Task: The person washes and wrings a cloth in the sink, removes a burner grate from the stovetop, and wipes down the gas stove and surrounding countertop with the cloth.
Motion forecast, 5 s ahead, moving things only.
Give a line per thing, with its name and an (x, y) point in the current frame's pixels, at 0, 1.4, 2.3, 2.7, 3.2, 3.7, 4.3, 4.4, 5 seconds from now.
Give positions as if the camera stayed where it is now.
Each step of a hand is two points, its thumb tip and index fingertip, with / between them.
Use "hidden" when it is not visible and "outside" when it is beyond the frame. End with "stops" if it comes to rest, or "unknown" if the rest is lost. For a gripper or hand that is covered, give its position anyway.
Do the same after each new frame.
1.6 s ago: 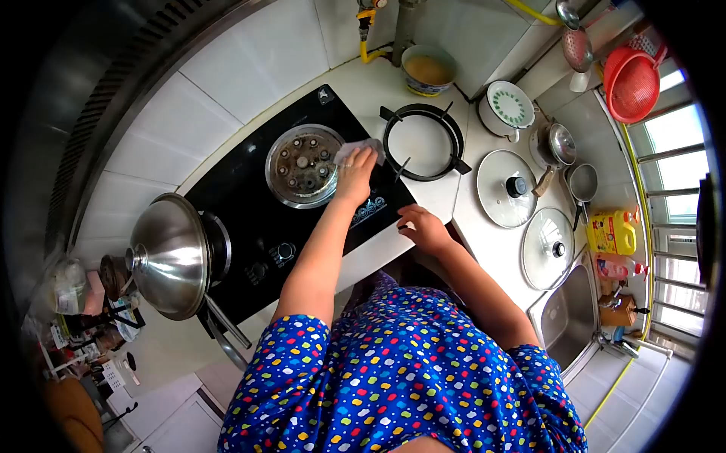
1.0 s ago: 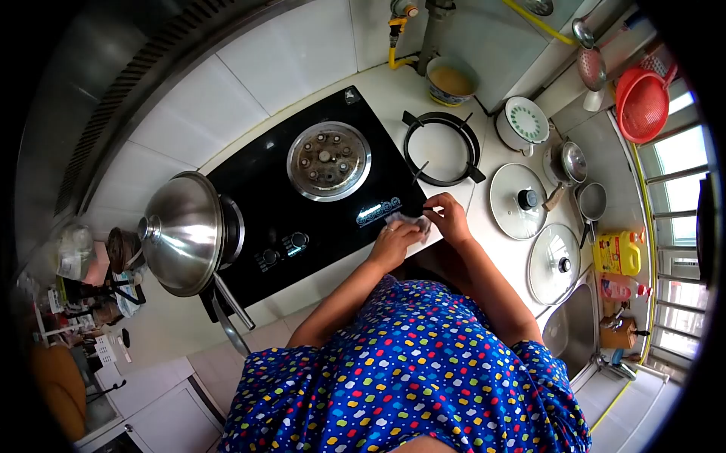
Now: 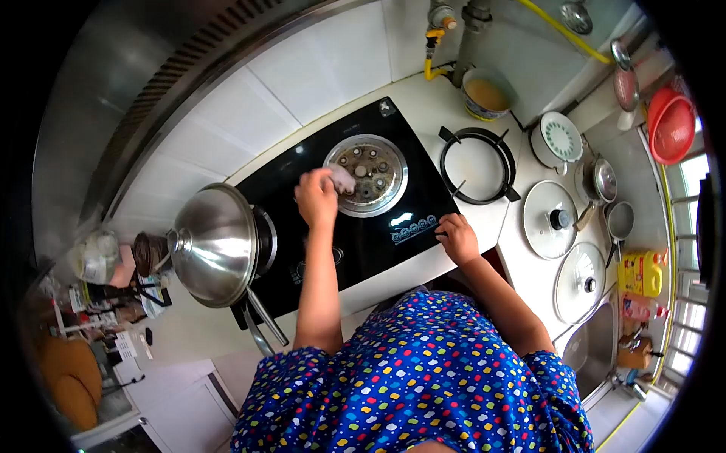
small grey-pink cloth: (341, 179) (331, 165) (349, 212) (340, 215) (327, 223) stops
small dark burner nozzle cap: hidden hidden hidden hidden (374, 210) (378, 204) (363, 213) (361, 214) (371, 225)
left hand: (329, 181)/(329, 174) (326, 169)/(324, 165) (353, 209)/(350, 206) (361, 224)/(354, 208) (376, 221)/(373, 202) (371, 217)/(372, 206) (352, 215)/(365, 205) (353, 215)/(364, 207) (369, 231)/(365, 218)
right hand: (440, 237)/(440, 233) (435, 239)/(435, 231) (428, 234)/(428, 227) (383, 204)/(383, 197) (379, 211)/(378, 201) (387, 204)/(383, 197) (379, 210)/(377, 212) (377, 212)/(375, 213) (373, 226)/(372, 231)

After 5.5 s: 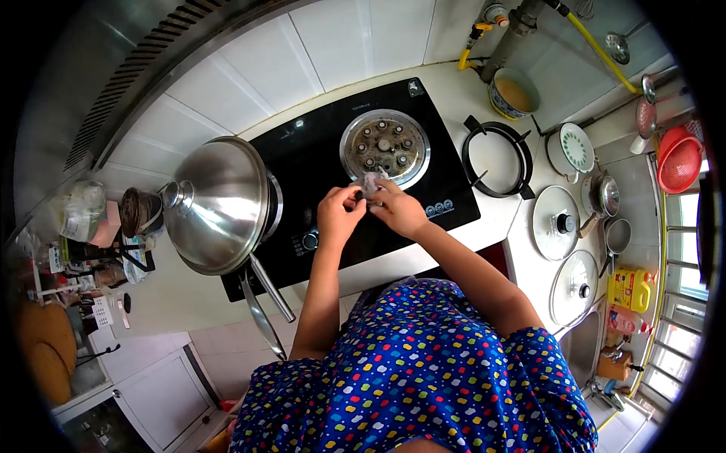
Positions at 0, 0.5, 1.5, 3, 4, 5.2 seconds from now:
small grey-pink cloth: (371, 185) (411, 214) (437, 221) (449, 218) stops
small dark burner nozzle cap: (358, 196) (381, 169) (386, 165) hidden (385, 182) hidden
left hand: (363, 201)/(360, 187) (383, 176)/(381, 163) (388, 172)/(386, 159) (402, 163)/(407, 155) (395, 184)/(380, 177) (388, 172)/(387, 161)
right hand: (374, 206)/(373, 199) (419, 228)/(421, 225) (439, 236)/(442, 231) stops

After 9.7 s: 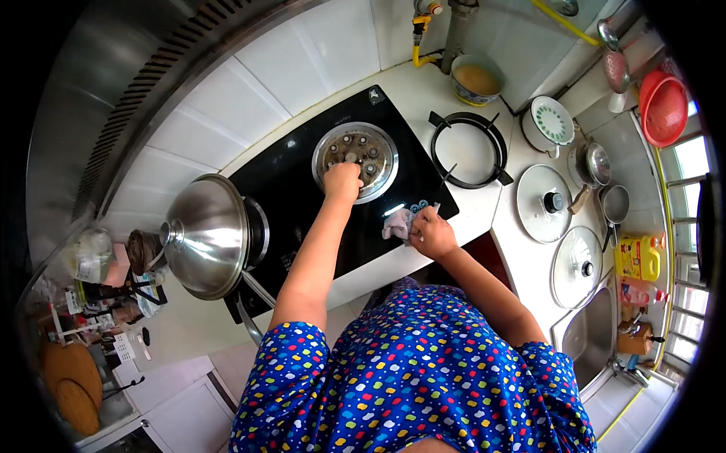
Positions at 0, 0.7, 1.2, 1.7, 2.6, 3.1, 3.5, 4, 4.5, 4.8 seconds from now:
small grey-pink cloth: (398, 224) (399, 224) (399, 225) (388, 234) (377, 225) (313, 282) (365, 248) (399, 253) (376, 258) (371, 263)
black round burner grate: (468, 151) (468, 151) (468, 151) (468, 151) (468, 151) (468, 151) (468, 151) (467, 150) (467, 148) (454, 142)
left hand: (358, 183)/(354, 177) (359, 185)/(354, 170) (360, 185)/(354, 169) (374, 238)/(377, 227) (390, 222)/(387, 202) (318, 278)/(297, 268) (381, 255)/(376, 236) (389, 235)/(393, 239) (367, 253)/(366, 246) (362, 258)/(359, 250)
right hand: (414, 237)/(417, 233) (415, 237)/(417, 232) (415, 236)/(418, 232) (407, 234)/(398, 232) (444, 248)/(438, 246) (430, 265)/(427, 264) (464, 234)/(458, 229) (461, 186)/(461, 175) (463, 182)/(464, 180) (457, 175)/(461, 167)

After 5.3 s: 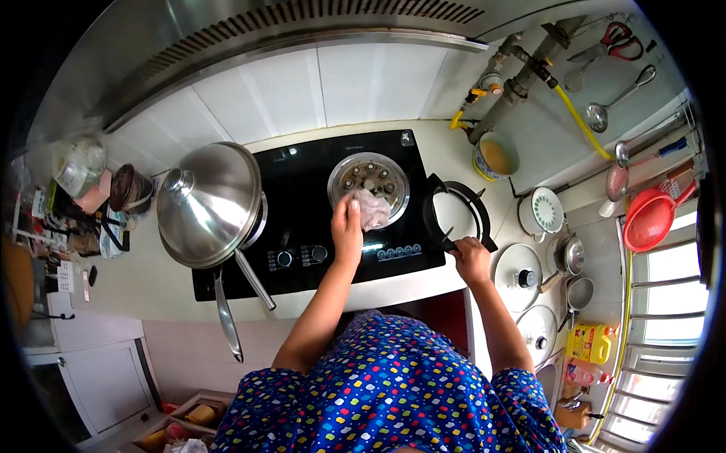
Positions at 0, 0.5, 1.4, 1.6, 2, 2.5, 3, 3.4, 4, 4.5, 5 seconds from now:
small grey-pink cloth: (370, 208) (313, 149) (345, 131) (356, 127) (342, 130) (373, 123) (386, 123) (397, 124) (419, 127) (392, 131) (422, 163)
left hand: (351, 202)/(355, 195) (310, 151)/(305, 144) (348, 126)/(336, 131) (365, 127)/(355, 130) (343, 134)/(340, 126) (368, 128)/(372, 122) (388, 126)/(384, 125) (395, 128)/(399, 124) (411, 128)/(418, 125) (389, 131)/(397, 129) (414, 157)/(424, 154)
right hand: (452, 251)/(456, 247) (455, 257)/(453, 253) (400, 251)/(397, 239) stops

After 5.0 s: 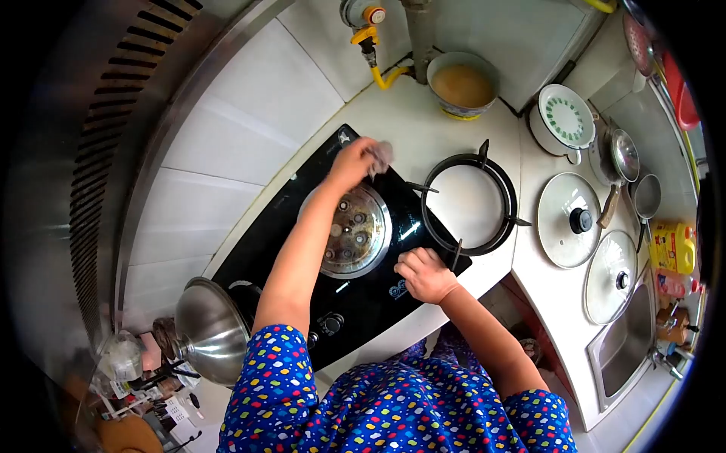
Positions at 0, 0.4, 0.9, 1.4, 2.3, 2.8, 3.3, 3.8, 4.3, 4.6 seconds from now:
small grey-pink cloth: (379, 156) (384, 137) (281, 112) (272, 94) (351, 82) (363, 75) (376, 46) (387, 50) (355, 78) (370, 52)
left hand: (364, 156)/(373, 145) (386, 144)/(379, 123) (279, 128)/(284, 118) (274, 110)/(278, 100) (358, 97)/(362, 87) (367, 97)/(372, 87) (365, 64)/(379, 49) (390, 69)/(396, 57) (350, 96)/(358, 87) (356, 65)/(374, 55)

